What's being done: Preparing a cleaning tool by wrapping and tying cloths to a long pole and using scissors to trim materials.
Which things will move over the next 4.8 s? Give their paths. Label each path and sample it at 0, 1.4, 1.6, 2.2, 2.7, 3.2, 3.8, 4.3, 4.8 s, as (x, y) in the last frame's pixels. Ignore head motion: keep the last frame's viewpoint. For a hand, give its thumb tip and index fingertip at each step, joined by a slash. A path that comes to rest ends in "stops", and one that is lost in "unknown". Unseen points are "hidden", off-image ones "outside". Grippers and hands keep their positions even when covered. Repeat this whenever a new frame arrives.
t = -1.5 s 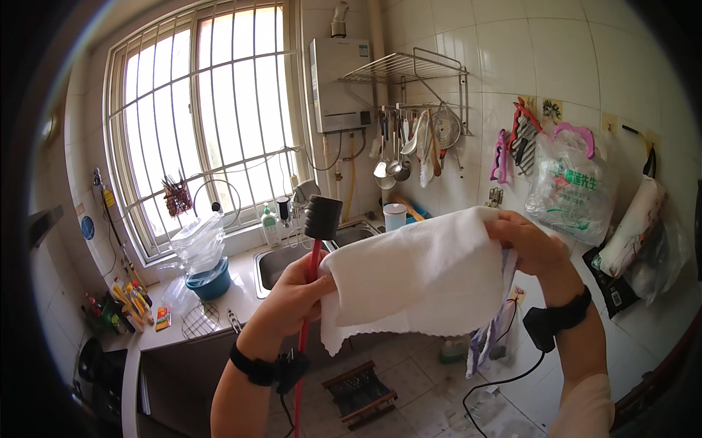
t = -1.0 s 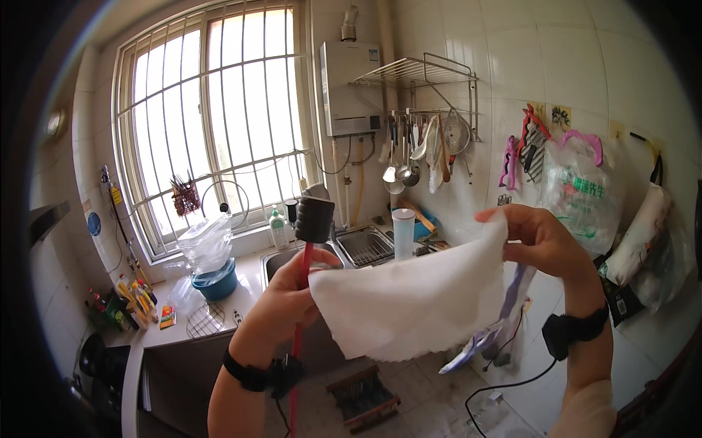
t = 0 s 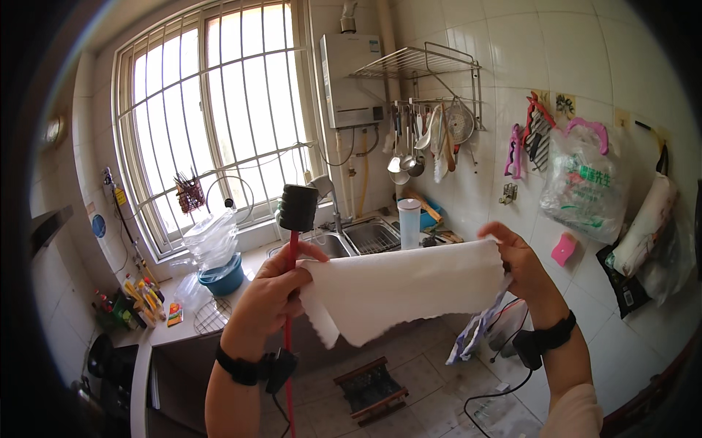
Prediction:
red pole with black head: (288, 326) (340, 345) (347, 350) (350, 348) (359, 344) (349, 351) (344, 352) (348, 353) (354, 362)
white cloth: (400, 287) (379, 250) (390, 256) (384, 239) (393, 248) (380, 244) (375, 242) (376, 245) (409, 274)
purple and white fabric strip: (483, 320) (442, 373) (466, 325) (400, 332) (428, 358) (469, 315) (419, 291) (392, 317) (393, 313)
left hand: (311, 268)/(318, 259) (361, 259)/(345, 239) (373, 270)/(355, 245) (385, 245)/(339, 170) (428, 290)/(419, 240) (406, 274)/(407, 262) (407, 276)/(401, 263) (410, 285)/(398, 281) (438, 312)/(416, 300)
right hand: (492, 245)/(485, 243) (431, 320)/(373, 244) (402, 242)/(386, 170) (375, 261)/(377, 197) (394, 310)/(431, 191) (437, 235)/(431, 202) (415, 208)/(408, 194) (391, 235)/(400, 233) (324, 291)/(331, 278)

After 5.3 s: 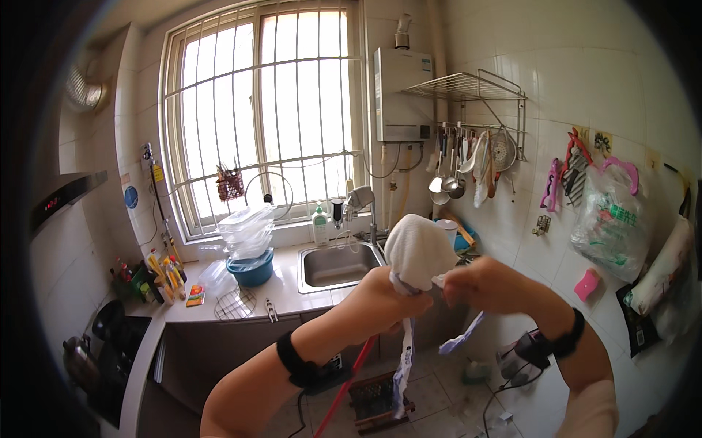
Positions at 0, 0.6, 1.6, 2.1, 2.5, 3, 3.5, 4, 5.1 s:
red pole with black head: (364, 353) (389, 397) (381, 403) (368, 382) (370, 385) (374, 414) (378, 364) (371, 355) (346, 373)
white cloth: (419, 252) (464, 286) (452, 295) (415, 283) (415, 287) (435, 268) (422, 257) (413, 249) (408, 244)
purple and white fabric strip: (408, 312) (439, 330) (432, 346) (408, 357) (460, 370) (469, 334) (451, 342) (431, 324) (453, 296)
left hand: (433, 302)/(426, 300) (472, 333)/(467, 319) (470, 351)/(461, 340) (421, 309)/(424, 315) (412, 314)/(419, 299) (408, 307)/(420, 279) (405, 299)/(414, 295) (404, 292)/(410, 271) (417, 297)/(423, 297)
right hand: (450, 296)/(450, 294) (418, 274)/(418, 271) (436, 299)/(427, 297) (416, 342)/(415, 332) (430, 363)/(440, 354) (449, 315)/(438, 317) (420, 329)/(430, 328) (405, 330)/(412, 318) (440, 274)/(438, 268)

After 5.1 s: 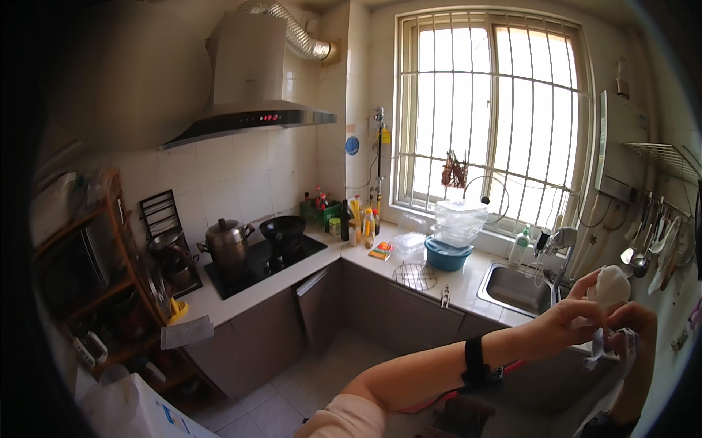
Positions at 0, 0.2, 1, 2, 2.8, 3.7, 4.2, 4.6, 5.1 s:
red pole with black head: (511, 367) (509, 366) (522, 345) (532, 357) (520, 361) (529, 354) (481, 379) (501, 362) (498, 356)
white cloth: (610, 288) (613, 288) (593, 270) (591, 290) (599, 275) (600, 282) (588, 281) (594, 274) (603, 270)
purple and white fabric strip: (614, 345) (610, 353) (585, 322) (615, 363) (572, 334) (561, 329) (580, 340) (555, 342) (565, 344)
left hand: (592, 334)/(598, 334) (590, 336)/(591, 340) (575, 283)/(581, 282) (574, 261)/(580, 275) (592, 315)/(596, 295) (571, 288)/(576, 283) (552, 350)/(568, 334) (572, 313)/(589, 294) (589, 292)/(595, 281)
right hand: (618, 321)/(617, 318) (616, 318)/(620, 314) (597, 291)/(604, 286) (610, 326)/(595, 331) (583, 323)/(590, 310) (573, 328)/(588, 319) (584, 330)/(594, 322) (579, 327)/(591, 315) (602, 300)/(607, 295)

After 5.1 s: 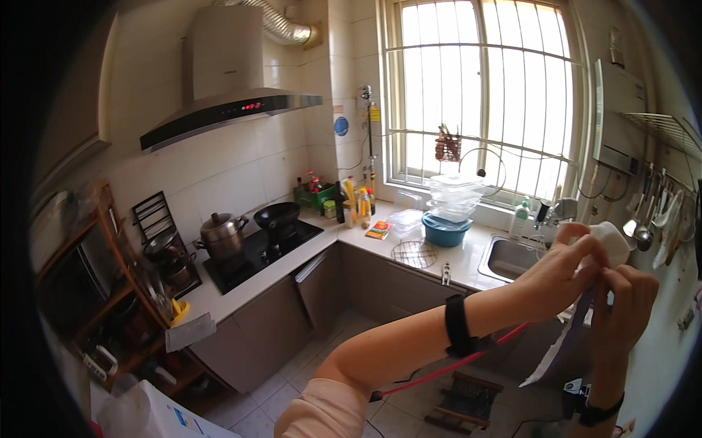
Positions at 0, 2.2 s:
red pole with black head: (499, 341) (533, 323)
white cloth: (609, 245) (593, 259)
left hand: (595, 270)/(600, 258) (568, 263)/(571, 259)

